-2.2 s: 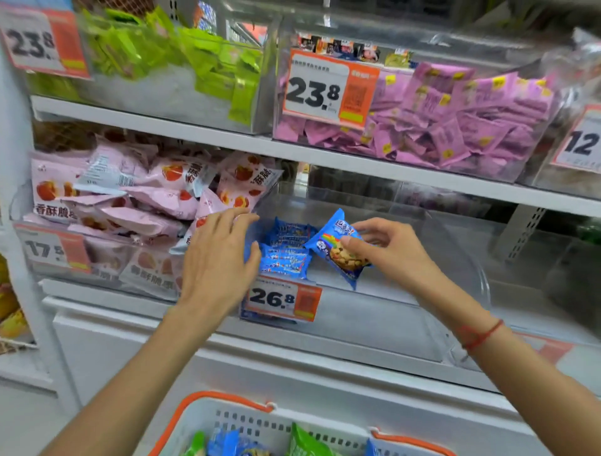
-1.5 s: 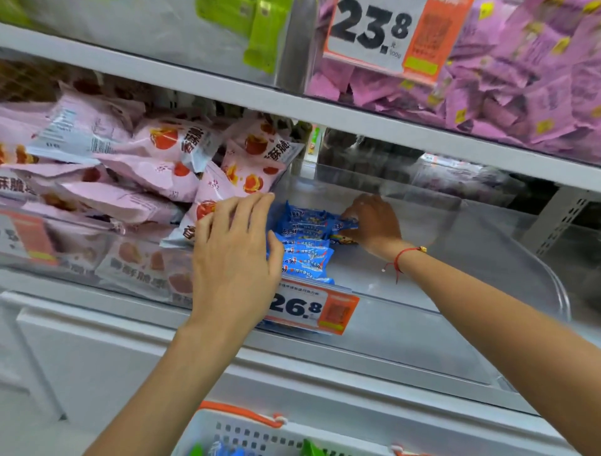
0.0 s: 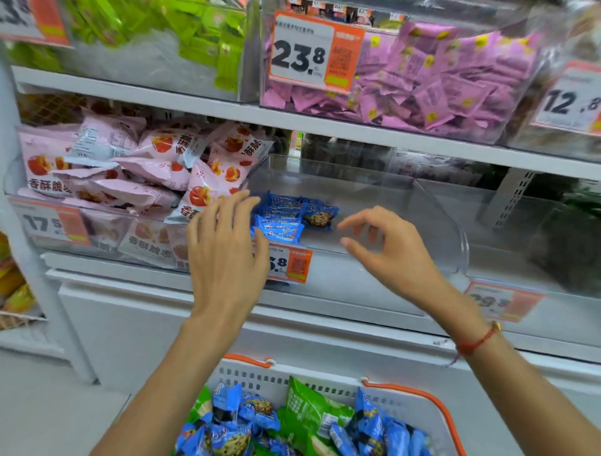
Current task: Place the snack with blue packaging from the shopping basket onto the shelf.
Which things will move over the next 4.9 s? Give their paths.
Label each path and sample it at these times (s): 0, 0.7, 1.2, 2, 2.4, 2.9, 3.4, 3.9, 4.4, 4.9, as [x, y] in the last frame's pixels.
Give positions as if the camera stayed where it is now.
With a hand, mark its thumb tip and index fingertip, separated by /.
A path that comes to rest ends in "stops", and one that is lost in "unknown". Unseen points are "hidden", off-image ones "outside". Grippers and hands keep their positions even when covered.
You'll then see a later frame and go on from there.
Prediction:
blue cookie packet: [368, 420] [368, 420] [373, 437] [336, 322] [347, 223] [328, 217] [321, 221] [317, 222] [320, 220] [322, 222]
left hand: [255, 229]/[253, 199] outside/[316, 444] [330, 427]/[332, 404] [326, 325]/[322, 312] [264, 192]/[269, 186] [248, 208]/[247, 184] [251, 208]/[243, 183] [250, 208]/[242, 184] [248, 208]/[243, 183] [328, 302]/[325, 295]
right hand: [343, 241]/[339, 228] [360, 445]/[356, 396] [357, 415]/[360, 411] [330, 324]/[330, 302] [346, 225]/[345, 207] [324, 219]/[331, 207] [316, 222]/[316, 205] [313, 221]/[312, 210] [329, 220]/[323, 202] [353, 332]/[348, 320]

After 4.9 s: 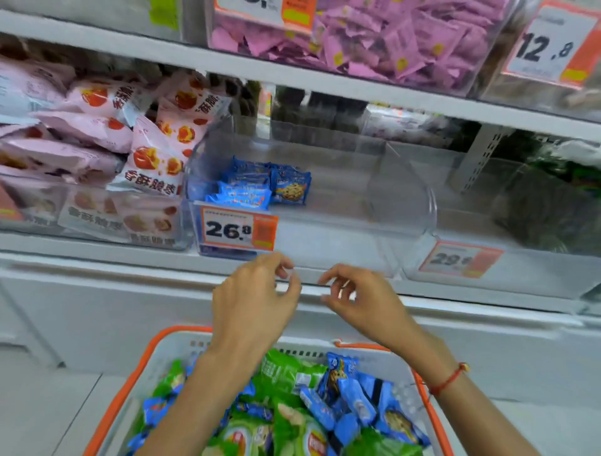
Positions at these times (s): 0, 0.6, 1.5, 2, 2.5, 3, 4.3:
blue cookie packet: [357, 400] [344, 423] [313, 282] [302, 148] [285, 194] [282, 193] [291, 198]
left hand: [294, 268]/[292, 262] [311, 408]/[315, 395] [303, 277]/[308, 268] [221, 174]/[221, 148] [209, 181]/[209, 157] [211, 182]/[210, 159] [313, 309]/[310, 304]
right hand: [323, 297]/[317, 286] [346, 407]/[343, 386] [312, 285]/[308, 269] [304, 161]/[315, 139] [287, 196]/[293, 180] [281, 193]/[286, 178] [327, 306]/[322, 301]

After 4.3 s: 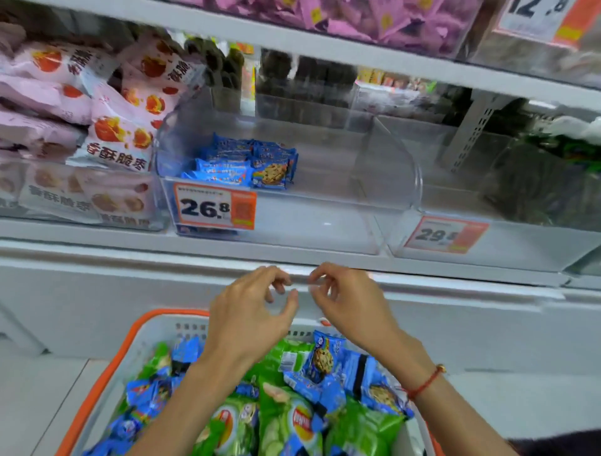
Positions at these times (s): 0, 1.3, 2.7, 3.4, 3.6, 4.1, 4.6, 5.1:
blue cookie packet: [303, 386] [301, 317] [274, 180] [268, 180] stops
left hand: [295, 288]/[292, 283] [298, 318]/[308, 320] [196, 165]/[175, 129] [197, 165]/[179, 134] [194, 159]/[180, 133] [265, 216]/[263, 221] [294, 367]/[301, 334] [299, 345]/[300, 336]
right hand: [311, 285]/[306, 280] [319, 318]/[303, 278] [277, 179]/[274, 164] [265, 177]/[262, 162] [272, 178]/[262, 156] [298, 198]/[298, 194] [329, 361]/[322, 352] [321, 367]/[321, 358]

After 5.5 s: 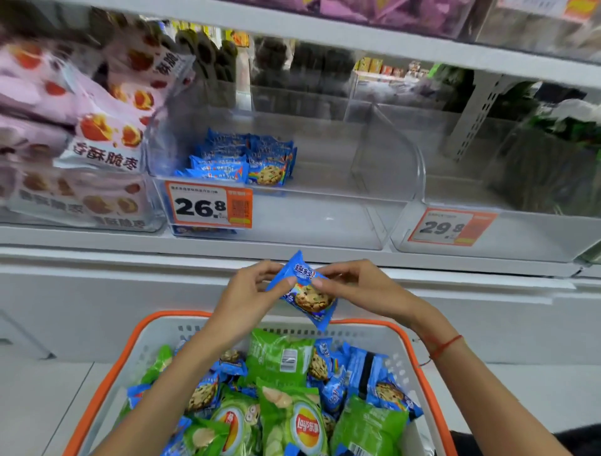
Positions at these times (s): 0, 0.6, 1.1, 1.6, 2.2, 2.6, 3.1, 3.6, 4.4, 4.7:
blue cookie packet: [305, 290] [294, 148] [269, 178] stops
blue cookie packet: [320, 362] [320, 362] [320, 362] [320, 362] [320, 362] [320, 362] [320, 362] [314, 339] [250, 162] [276, 151]
left hand: [295, 277]/[296, 275] [207, 149]/[212, 136] [182, 162]/[171, 133] [183, 161]/[174, 133] [208, 160]/[208, 132] [295, 298]/[296, 288] [308, 354]/[307, 333] [300, 335]/[290, 309] [223, 141]/[234, 145] [171, 162]/[158, 124]
right hand: [312, 284]/[306, 281] [298, 150]/[290, 128] [264, 179]/[267, 164] [262, 175]/[263, 158] [287, 166]/[284, 160] [333, 325]/[324, 322] [319, 350]/[327, 343] [321, 334]/[326, 331] [250, 163]/[241, 139] [275, 149]/[275, 128]

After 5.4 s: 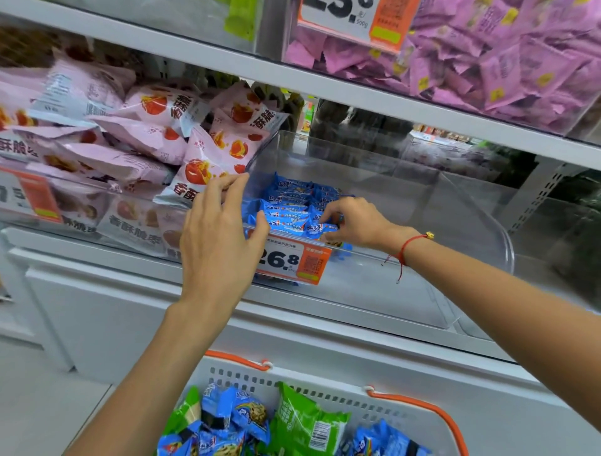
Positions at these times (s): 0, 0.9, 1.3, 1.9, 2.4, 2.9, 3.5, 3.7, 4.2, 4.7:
blue cookie packet: hidden outside outside outside [368, 426] [373, 333] [348, 228] [338, 240] [333, 243] [331, 242]
left hand: [258, 212]/[241, 174] [333, 287]/[333, 270] [342, 450]/[342, 412] outside/[335, 455] [341, 392]/[333, 382] [345, 324]/[345, 308] [251, 213]/[245, 168] stops
right hand: [319, 237]/[321, 225] [366, 324]/[361, 315] outside/[358, 444] outside/[367, 443] [350, 381]/[352, 405] [361, 323]/[351, 300] [345, 229]/[345, 209] [337, 245]/[333, 229] [325, 242]/[318, 227] [328, 241]/[316, 226]

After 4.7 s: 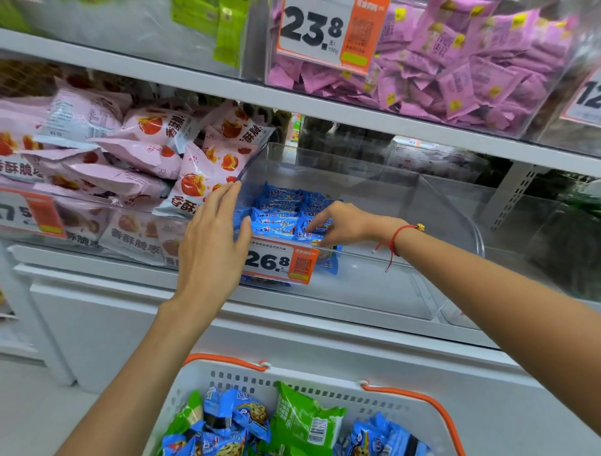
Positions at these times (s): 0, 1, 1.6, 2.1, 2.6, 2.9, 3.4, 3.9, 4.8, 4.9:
blue cookie packet: [365, 440] [365, 440] [385, 431] [359, 384] [354, 309] [343, 213] [329, 258] [324, 254] stops
left hand: [245, 218]/[233, 179] [344, 434]/[339, 395] outside/[343, 428] [349, 381]/[347, 375] [337, 293]/[329, 277] [255, 225]/[250, 193] [242, 220]/[233, 187] [242, 219]/[236, 187] [314, 395]/[321, 367] [319, 422]/[325, 380]
right hand: [317, 244]/[305, 230] [374, 423]/[365, 410] [384, 432]/[385, 433] [369, 373]/[357, 374] [350, 317]/[357, 297] [347, 218]/[349, 197] [319, 249]/[315, 240] [320, 246]/[311, 240] [378, 409]/[376, 421] [376, 414]/[371, 426]

